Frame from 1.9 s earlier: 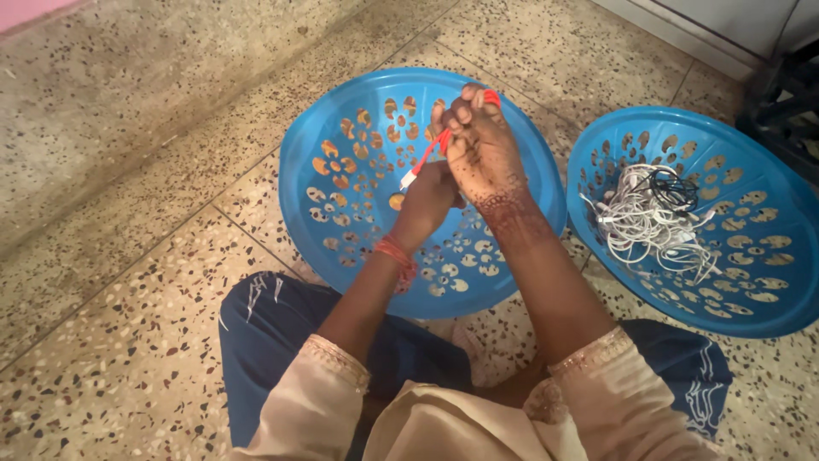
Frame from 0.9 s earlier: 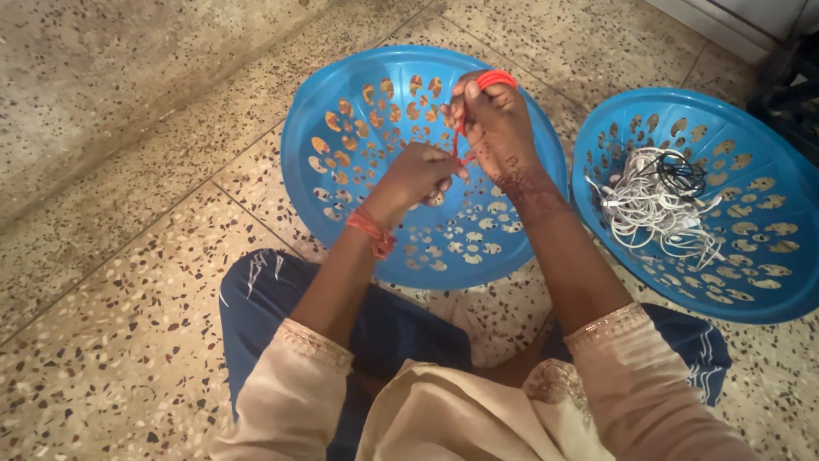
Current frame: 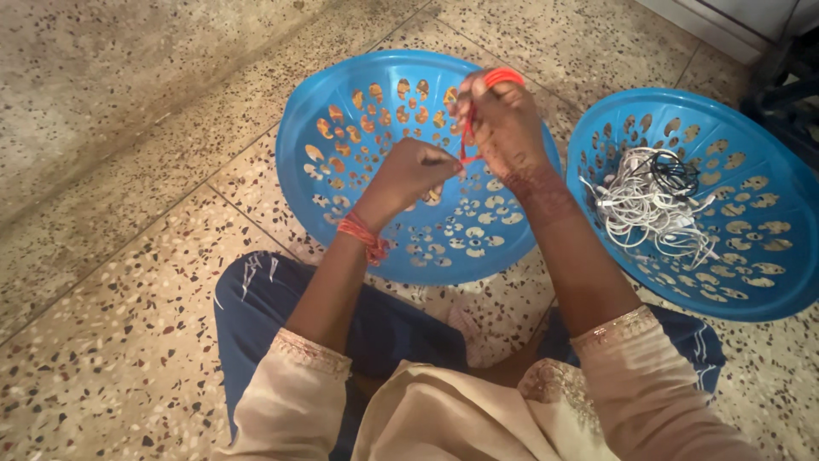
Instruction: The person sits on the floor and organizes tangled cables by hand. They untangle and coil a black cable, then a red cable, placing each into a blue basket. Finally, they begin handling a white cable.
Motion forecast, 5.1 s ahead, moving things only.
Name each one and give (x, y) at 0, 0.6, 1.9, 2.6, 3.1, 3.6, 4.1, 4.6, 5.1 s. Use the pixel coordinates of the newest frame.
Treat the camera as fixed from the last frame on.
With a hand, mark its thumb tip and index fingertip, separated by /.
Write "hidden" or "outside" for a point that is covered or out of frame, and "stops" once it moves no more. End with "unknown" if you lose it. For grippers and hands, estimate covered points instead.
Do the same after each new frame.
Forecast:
red charging cable with white plug: (496, 81) (468, 121) (470, 134) (462, 130) (469, 132) (457, 136) (454, 138) stops
left hand: (461, 167)/(461, 174) (439, 184)/(437, 180) (440, 144)/(443, 145) (433, 146)/(438, 140) (431, 146)/(437, 136) (437, 152)/(436, 144) (434, 149)/(445, 133) (434, 150)/(435, 118) (428, 161)/(432, 134)
right hand: (479, 82)/(468, 91) (446, 137)/(434, 144) (456, 142)/(441, 137) (450, 134)/(434, 131) (467, 133)/(449, 132) (439, 147)/(443, 170) (440, 150)/(429, 158) (442, 154)/(432, 166) (438, 153)/(423, 159)

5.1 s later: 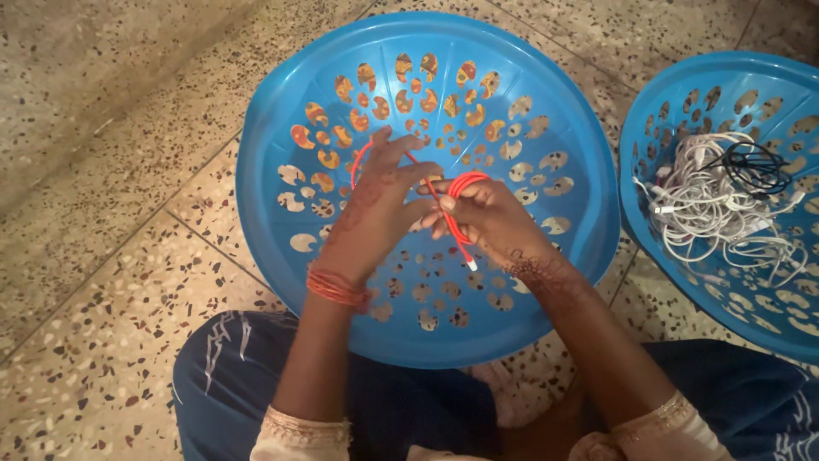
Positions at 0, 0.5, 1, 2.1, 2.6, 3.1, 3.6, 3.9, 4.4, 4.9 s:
red charging cable with white plug: (462, 183) (461, 184) (459, 195) (465, 178) (463, 184) (458, 183) (451, 179) (443, 179) (463, 186) (458, 182)
left hand: (434, 211)/(438, 176) (429, 188)/(430, 180) (425, 175)/(441, 150) (433, 186)/(437, 188) (456, 207)/(443, 216) (444, 195)/(436, 203) (430, 188)/(427, 183) (419, 179)/(418, 182) (453, 195)/(446, 200) (443, 187)/(446, 186)
right hand: (447, 197)/(428, 201) (448, 201)/(429, 206) (454, 210)/(446, 215) (438, 202)/(432, 170) (441, 222)/(433, 220) (442, 211)/(434, 202) (433, 221)/(417, 199) (447, 231)/(441, 189) (465, 192)/(454, 187) (469, 188)/(467, 184)

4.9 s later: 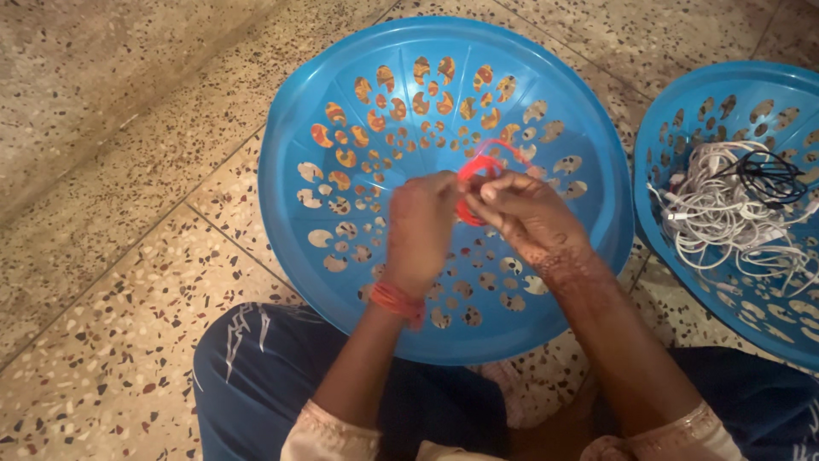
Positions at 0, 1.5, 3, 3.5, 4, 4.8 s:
red charging cable with white plug: (476, 182) (416, 155) (438, 178) (449, 177) stops
left hand: (462, 186)/(465, 186) (409, 161)/(417, 162) (447, 175)/(453, 179) (447, 199)/(453, 168) (443, 196)/(449, 164) (433, 216)/(437, 201)
right hand: (486, 188)/(484, 185) (439, 166)/(434, 152) (441, 200)/(459, 187) (454, 195)/(463, 189) (455, 188)/(462, 184) (461, 188)/(470, 183)

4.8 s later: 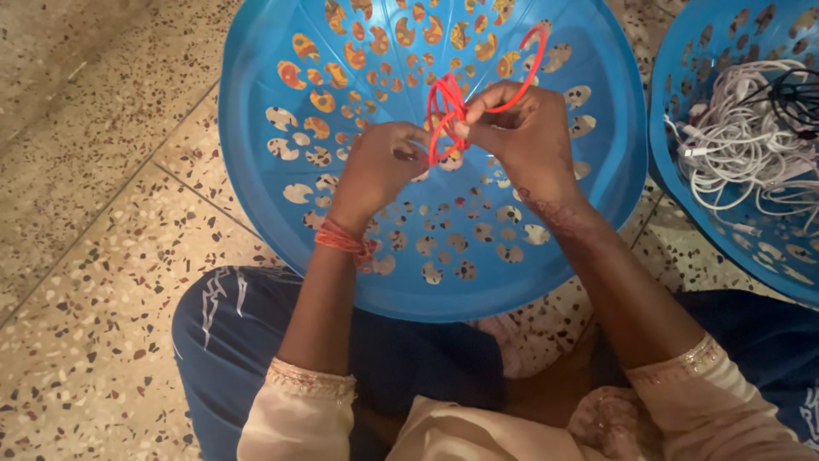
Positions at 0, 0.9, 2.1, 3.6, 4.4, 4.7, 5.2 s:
red charging cable with white plug: (448, 115) (433, 131) (441, 147) (448, 127) (454, 103) (462, 110) (475, 149)
left hand: (427, 162)/(432, 146) (412, 116)/(411, 102) (454, 172)/(446, 84) (433, 105)/(446, 110) (441, 79)/(444, 68) (453, 88)/(448, 85) (468, 117)/(449, 134)
right hand: (457, 126)/(466, 120) (444, 149)/(424, 112) (440, 165)/(438, 152) (456, 98)/(457, 87) (465, 65)/(451, 58) (475, 60)/(468, 58) (474, 96)/(465, 95)

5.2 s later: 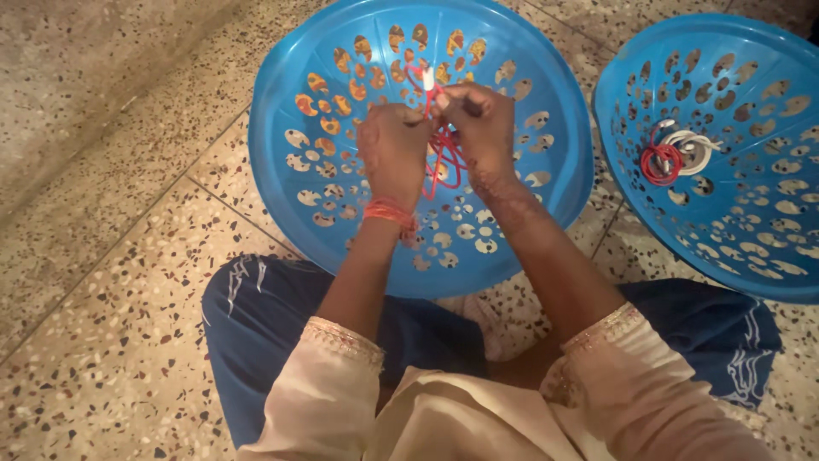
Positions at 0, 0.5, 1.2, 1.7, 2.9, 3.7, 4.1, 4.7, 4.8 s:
red charging cable with white plug: (442, 141) (435, 158) (426, 169) (441, 156) (438, 152) (441, 151) (440, 140) (434, 143) (437, 151)
left hand: (435, 115)/(421, 130) (421, 122)/(423, 128) (424, 133)/(421, 122) (437, 141)/(428, 144) (431, 135)/(433, 131) (427, 135)/(431, 132) (427, 144)/(429, 129) (425, 146)/(419, 133) (427, 139)/(421, 133)
right hand: (437, 96)/(430, 96) (436, 117)/(429, 113) (425, 146)/(422, 145) (434, 124)/(440, 118) (447, 123)/(433, 95) (451, 123)/(433, 93) (448, 123)/(438, 94) (434, 128)/(423, 124) (431, 128)/(423, 126)

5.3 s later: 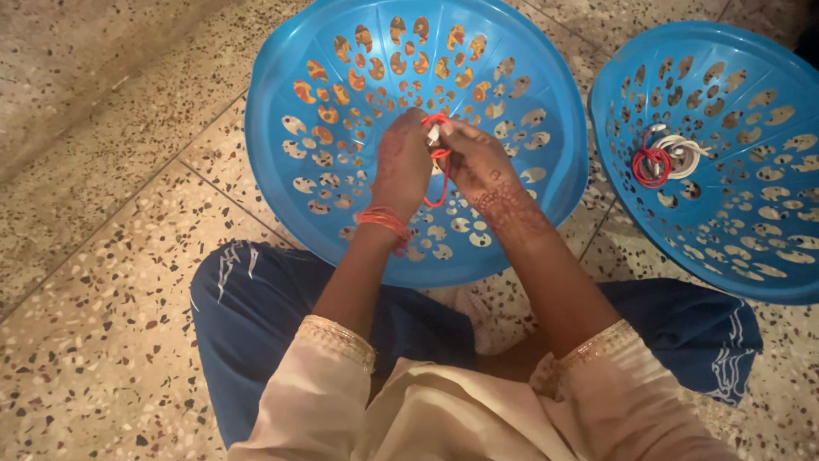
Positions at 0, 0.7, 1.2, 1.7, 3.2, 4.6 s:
red charging cable with white plug: (439, 154) (426, 166) (429, 160) (430, 160) (437, 141) (433, 104)
left hand: (427, 130)/(425, 128) (419, 132)/(418, 154) (418, 130)/(428, 122) (418, 126)/(427, 127) (404, 167)/(402, 171) (402, 113)/(397, 119)
right hand: (447, 127)/(432, 125) (435, 144)/(418, 134) (439, 117)/(437, 109) (428, 126)/(426, 113) (481, 87)/(492, 74) (439, 107)/(432, 102)

